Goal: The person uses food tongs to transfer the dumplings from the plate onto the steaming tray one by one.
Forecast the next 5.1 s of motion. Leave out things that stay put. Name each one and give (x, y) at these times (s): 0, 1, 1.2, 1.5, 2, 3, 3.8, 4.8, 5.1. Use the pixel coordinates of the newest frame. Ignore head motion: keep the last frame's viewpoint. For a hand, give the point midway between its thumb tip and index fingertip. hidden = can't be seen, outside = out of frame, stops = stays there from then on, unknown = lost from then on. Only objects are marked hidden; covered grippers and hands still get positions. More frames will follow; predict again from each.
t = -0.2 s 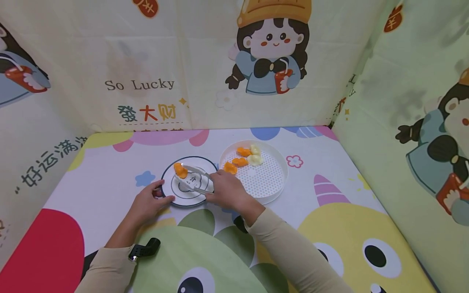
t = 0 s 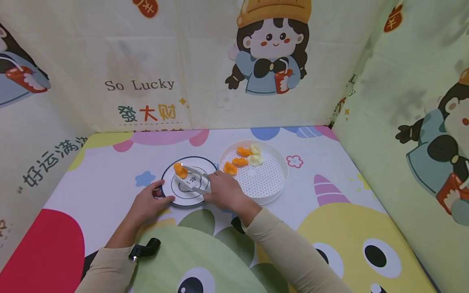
food tongs: (196, 181) (213, 171) (226, 168) (242, 165) (259, 166) (254, 169) (207, 195) (210, 202) (211, 202)
orange dumpling: (180, 170) (194, 155) (207, 152) (223, 149) (240, 151) (250, 157) stops
right hand: (206, 189) (225, 178) (237, 176) (254, 175) (270, 176) (264, 178) (215, 206) (217, 210) (217, 212)

